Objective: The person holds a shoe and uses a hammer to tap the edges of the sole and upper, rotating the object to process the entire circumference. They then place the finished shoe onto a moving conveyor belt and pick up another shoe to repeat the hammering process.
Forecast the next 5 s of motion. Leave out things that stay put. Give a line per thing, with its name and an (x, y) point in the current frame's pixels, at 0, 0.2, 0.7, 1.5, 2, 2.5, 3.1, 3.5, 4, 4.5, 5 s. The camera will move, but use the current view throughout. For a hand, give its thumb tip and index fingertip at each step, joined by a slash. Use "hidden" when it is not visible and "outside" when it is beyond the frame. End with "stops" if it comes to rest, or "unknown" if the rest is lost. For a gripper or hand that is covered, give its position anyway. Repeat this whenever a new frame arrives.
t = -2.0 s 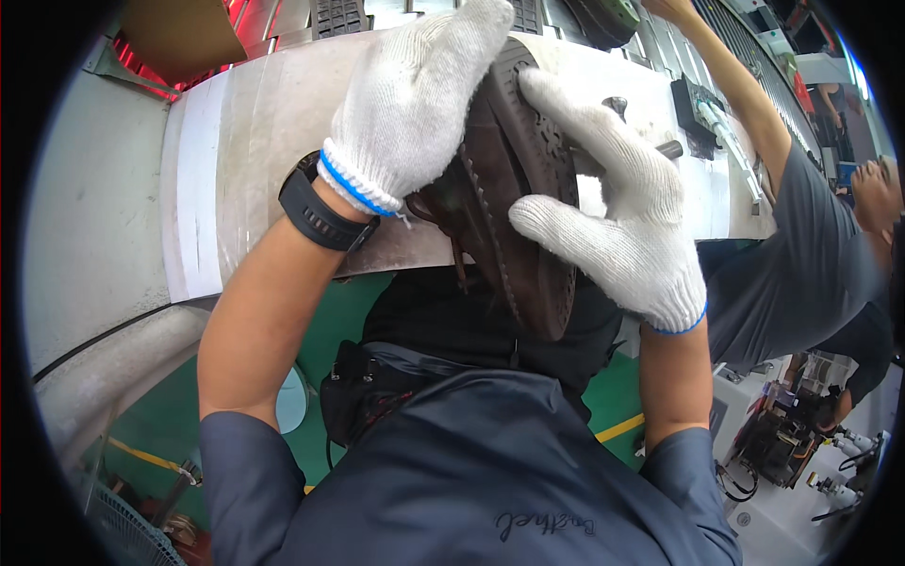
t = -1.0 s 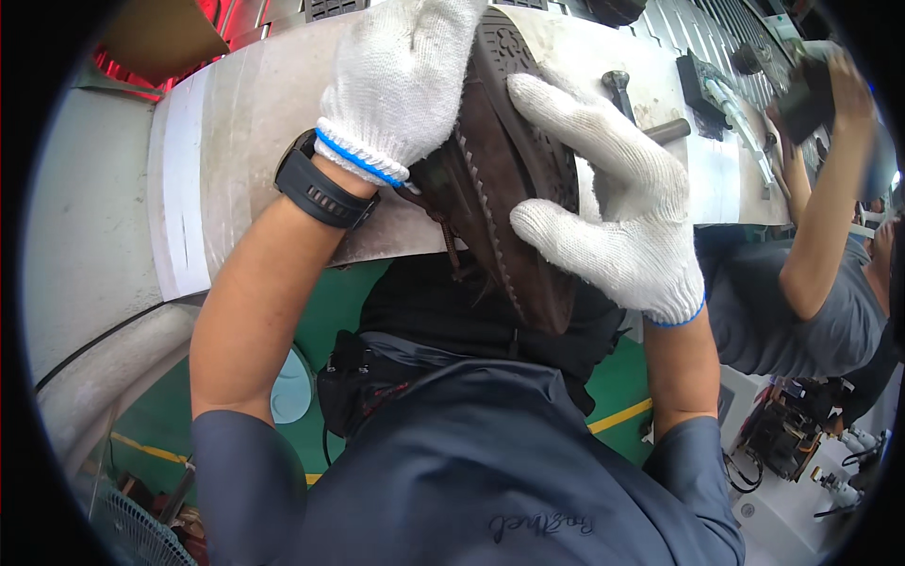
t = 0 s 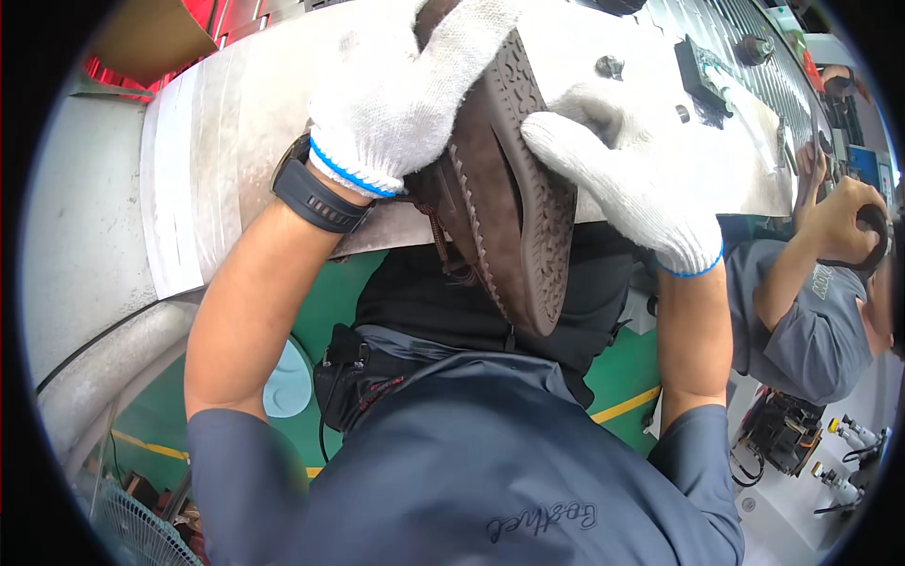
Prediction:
brown and green leather shoe: (495, 170) (496, 170) (507, 174) (502, 179) (505, 140) outside (417, 25) (313, 86) (295, 244) (409, 172) (424, 157)
left hand: (510, 2)/(487, 2) (516, 20)/(493, 4) (511, 42)/outside (513, 40)/outside (503, 5)/outside unknown
right hand: (520, 133)/(544, 127) (513, 133)/(550, 127) (542, 164)/(556, 134) (520, 188)/(552, 134) (496, 165)/(538, 78) (523, 103)/outside (487, 126)/(545, 31) (389, 197)/(450, 49) (382, 279)/(398, 219) (476, 181)/(475, 150) (478, 181)/(478, 124)

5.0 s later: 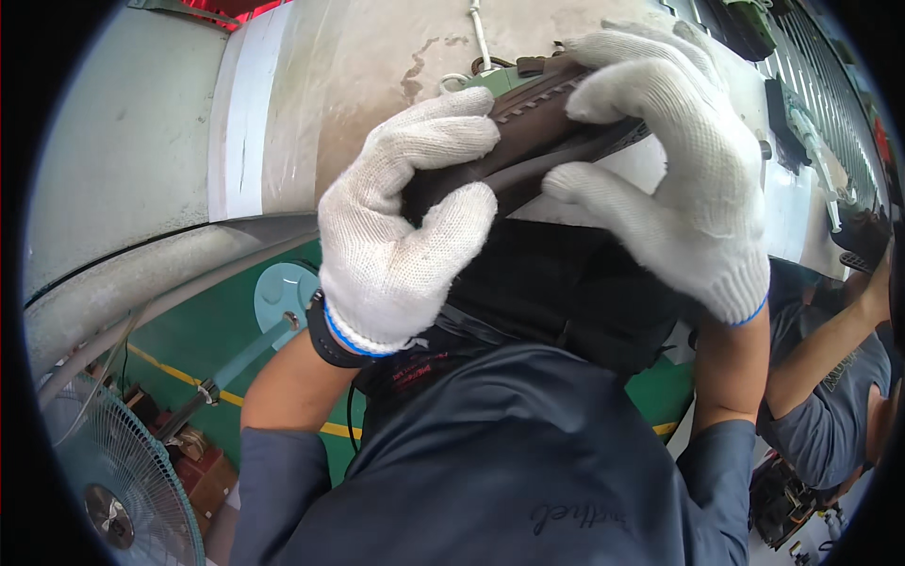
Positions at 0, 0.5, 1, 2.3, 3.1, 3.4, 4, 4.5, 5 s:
brown and green leather shoe: (530, 130) (536, 124) (569, 105) (604, 111) (585, 144) (586, 148) (580, 155) (577, 152) (575, 149)
left hand: (476, 199)/(480, 134) (506, 186)/(491, 144) (535, 169)/(484, 141) (559, 192)/(543, 75) (558, 235)/(570, 73) (558, 231)/(572, 69) (561, 229)/(573, 73) (553, 225)/(568, 68) (553, 227)/(569, 71)
right hand: (579, 168)/(596, 110) (585, 164)/(597, 119) (609, 155)/(628, 100) (680, 1)/(634, 22) outside/(623, 20) (635, 53)/(645, 26) (631, 68)/(681, 34) (619, 89)/(683, 44) (615, 112)/(683, 43)

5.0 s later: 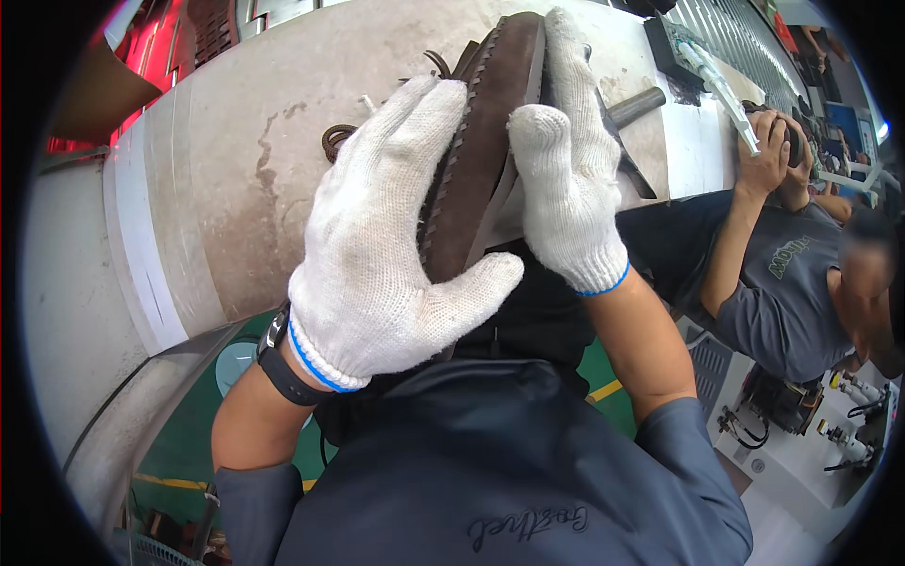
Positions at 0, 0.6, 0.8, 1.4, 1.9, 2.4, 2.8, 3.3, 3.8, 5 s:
brown and green leather shoe: (474, 173) (485, 162) (476, 160) (498, 147) (500, 152) (498, 174) (508, 181) (507, 188) (502, 178) (758, 229)
dark cobbler's hammer: (615, 122) (615, 122) (615, 122) (708, 73) (639, 304) (612, 346) (624, 343) (622, 376) (684, 357) (865, 362)
left hand: (475, 253)/(447, 90) (475, 248)/(446, 85) (472, 244)/(435, 84) (492, 241)/(468, 85) (503, 243)/(472, 83) (490, 156)/(474, 74) (489, 140)/(476, 63) (485, 151)/(473, 79) (488, 153)/(481, 79) (714, 255)/(835, 102)
right hand: (509, 128)/(561, 20) (456, 204)/(564, 29) (614, 120)/(614, 55) (668, 21)/(613, 5) (570, 300)/(571, 221) (555, 336)/(561, 257) (587, 335)/(590, 263) (574, 387)/(587, 330) (608, 347)/(638, 271) (866, 382)/(875, 268)

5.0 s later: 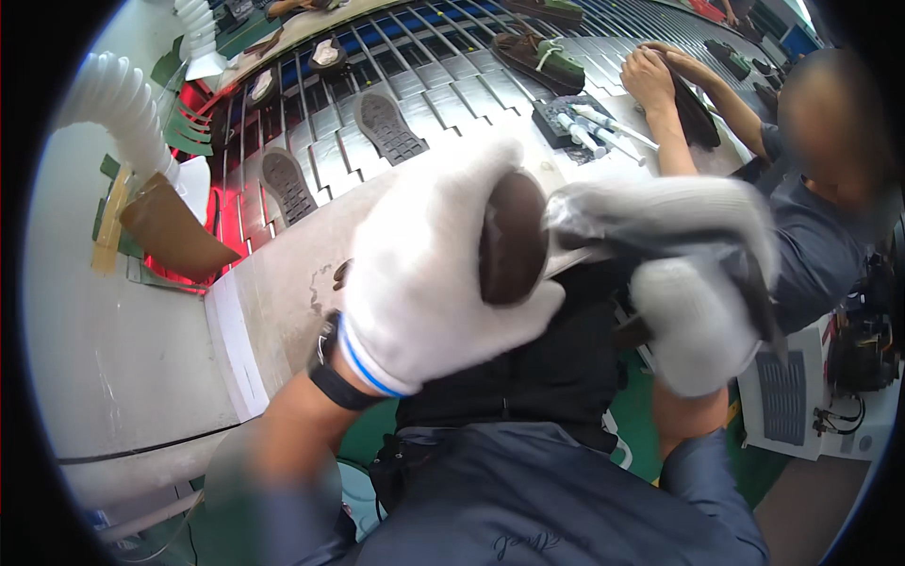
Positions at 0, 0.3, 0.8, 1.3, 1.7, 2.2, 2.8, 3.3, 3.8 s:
brown and green leather shoe: (502, 241) (439, 263) (445, 268) (450, 259) (441, 259) (430, 262) (430, 273) (426, 278) (407, 282)
dark cobbler's hammer: (672, 248) (622, 304) (608, 321) (600, 293) (579, 247) (523, 195) (574, 339) (568, 348) (551, 261)
left hand: (522, 270)/(479, 130) (498, 344)/(496, 240) (473, 344)/(485, 247) (476, 338)/(495, 244) (472, 336)/(485, 251) (467, 348)/(474, 229) (457, 350)/(473, 260) (450, 355)/(466, 264) (399, 315)/(343, 194)
right hand: (696, 262)/(659, 163) (577, 331)/(559, 287) (582, 323)/(572, 292) (555, 315)/(548, 273) (544, 287)/(525, 254) (477, 249)/(473, 222) (556, 345)/(563, 310) (527, 364)/(527, 318) (528, 257)/(534, 224)

